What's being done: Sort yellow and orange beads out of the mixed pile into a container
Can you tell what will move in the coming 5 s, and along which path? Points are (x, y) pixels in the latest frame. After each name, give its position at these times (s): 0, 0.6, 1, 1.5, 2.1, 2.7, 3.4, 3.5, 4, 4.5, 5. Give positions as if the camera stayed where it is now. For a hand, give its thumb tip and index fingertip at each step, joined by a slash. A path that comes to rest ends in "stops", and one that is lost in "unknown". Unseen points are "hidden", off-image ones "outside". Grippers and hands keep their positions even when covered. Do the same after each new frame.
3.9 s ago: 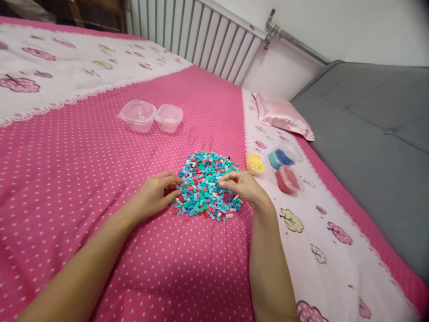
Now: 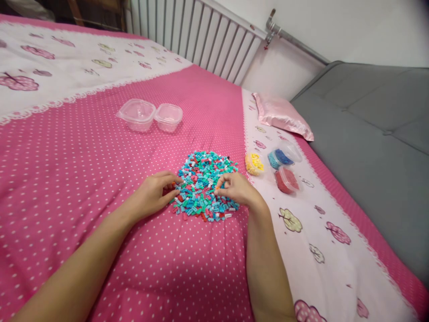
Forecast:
handful of orange beads: hidden (228, 174) (222, 175) (215, 177) (206, 180) (187, 180) (165, 175) (162, 177) stops
left hand: (181, 190)/(183, 185) (176, 189)/(180, 178) (172, 190)/(177, 184) (173, 186)/(174, 185) (164, 177)/(168, 168) (177, 172)/(194, 174) (152, 165)/(168, 162) (151, 167)/(166, 164) (149, 168)/(162, 165) stops
right hand: (214, 193)/(218, 190) (225, 160)/(226, 160) (187, 198)/(182, 192) (202, 190)/(199, 188) (202, 172)/(203, 167) (201, 171)/(194, 162) (209, 215)/(200, 216) (204, 216)/(191, 213) (210, 186)/(198, 178) (218, 202)/(205, 198) (227, 183)/(218, 179)

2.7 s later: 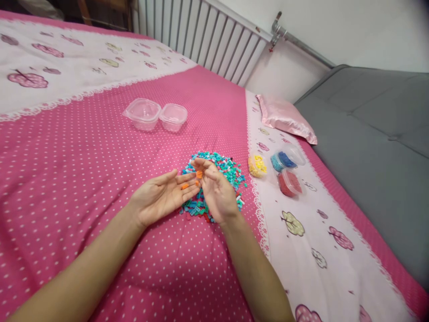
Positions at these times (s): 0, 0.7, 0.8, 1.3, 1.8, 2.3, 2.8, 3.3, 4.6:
handful of orange beads: (192, 180) (169, 174) (166, 176) stops
left hand: (182, 172)/(198, 174) (157, 164)/(173, 161) (156, 166)/(170, 163) (154, 166)/(167, 164) stops
right hand: (207, 171)/(200, 162) (212, 215)/(203, 215) (208, 216)/(194, 212) (213, 186)/(202, 178) (221, 203)/(208, 198) (230, 184)/(222, 179) (225, 196)/(214, 198) (223, 181)/(212, 174) (187, 192)/(185, 178)

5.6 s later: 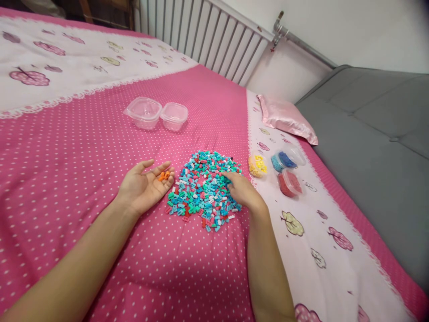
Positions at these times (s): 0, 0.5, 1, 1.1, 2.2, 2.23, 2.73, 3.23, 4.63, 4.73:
handful of orange beads: (164, 176) (163, 175) (164, 175) (164, 175) (164, 176) (164, 176) (164, 176) (163, 177) (178, 209) (180, 212)
left hand: (156, 165)/(167, 163) (156, 165)/(166, 162) (156, 164)/(166, 161) (156, 164)/(166, 161) (156, 166)/(167, 162) (156, 166)/(167, 162) (157, 165)/(167, 163) (155, 165)/(165, 164) (181, 209)/(194, 189) (180, 210)/(195, 186)
right hand: (231, 185)/(221, 172) (230, 198)/(215, 196) (242, 182)/(234, 168) (243, 183)/(233, 169) (215, 173)/(211, 165) (214, 175)/(209, 167) (226, 174)/(219, 173) (198, 159)/(198, 153) (188, 195)/(179, 199) (194, 194)/(183, 196)

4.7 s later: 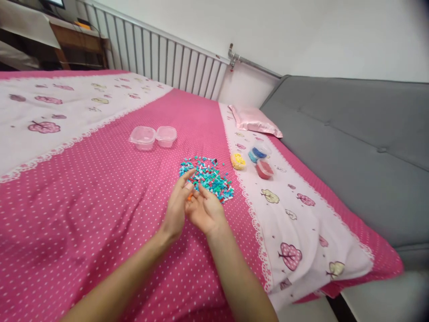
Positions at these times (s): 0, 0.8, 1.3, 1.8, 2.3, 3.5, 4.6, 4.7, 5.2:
clear plastic container of yellow beads: (238, 161) (238, 161) (239, 160) (223, 158) (200, 176) hidden (164, 180) stops
clear plastic lid: hidden hidden hidden hidden hidden hidden (202, 128) (187, 130) (165, 170)
handful of orange beads: (190, 197) (249, 155) hidden hidden hidden hidden hidden hidden hidden
left hand: (193, 184)/(197, 173) (158, 176)/(148, 168) (157, 176)/(147, 168) (156, 176)/(147, 169) (187, 189)/(175, 162) unknown
right hand: (197, 185)/(190, 185) (257, 141)/(248, 145) (234, 162)/(249, 159) (222, 165)/(230, 152) (206, 187)/(205, 162) (245, 170)/(250, 168) (216, 138)/(214, 139) (202, 137)/(201, 137) (183, 164)/(180, 162)

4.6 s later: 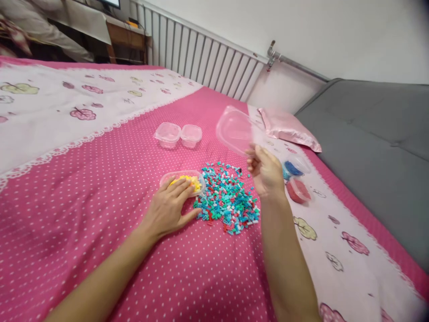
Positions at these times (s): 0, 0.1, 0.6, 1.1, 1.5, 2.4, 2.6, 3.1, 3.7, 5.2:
clear plastic lid: (239, 131) (221, 132) (187, 175) (182, 179) (182, 181) (184, 184) (184, 184) (183, 185) (182, 183) (187, 182)
left hand: (198, 210)/(198, 191) (198, 206)/(195, 188) (158, 179)/(169, 179) (161, 177)/(160, 186) (162, 178)/(158, 188) unknown
right hand: (256, 146)/(251, 146) (240, 144)/(236, 143) (209, 171)/(204, 167) (202, 177)/(198, 174) (202, 178)/(200, 172) (202, 180)/(200, 179) (201, 180)/(202, 180) (200, 178)/(203, 181) (200, 181)/(202, 177) (196, 177)/(196, 171)

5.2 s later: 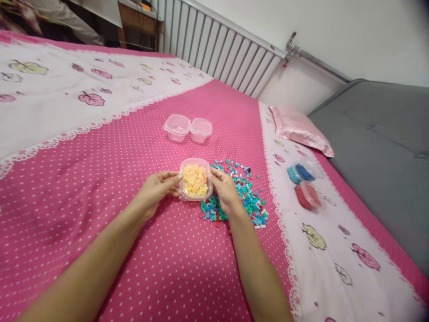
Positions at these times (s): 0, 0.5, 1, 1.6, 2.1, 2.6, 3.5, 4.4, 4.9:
clear plastic container of yellow beads: (196, 181) (192, 204) (188, 207) (190, 209) (182, 201) (253, 178) (323, 187) stops
clear plastic lid: (196, 178) (192, 201) (188, 204) (190, 206) (182, 197) (258, 172) (326, 184) stops
left hand: (188, 178)/(182, 178) (183, 179)/(173, 188) (185, 180)/(178, 186) (186, 181)/(181, 188) (185, 178)/(179, 187) (170, 165)/(168, 175) (181, 174)/(172, 178) (184, 174)/(174, 178) unknown
right hand: (206, 174)/(205, 167) (198, 182)/(197, 182) (193, 180)/(194, 185) (196, 177)/(192, 188) (171, 230)/(188, 178) (242, 194)/(258, 165) (318, 188)/(329, 186) (314, 188)/(331, 185) (313, 182)/(343, 185)

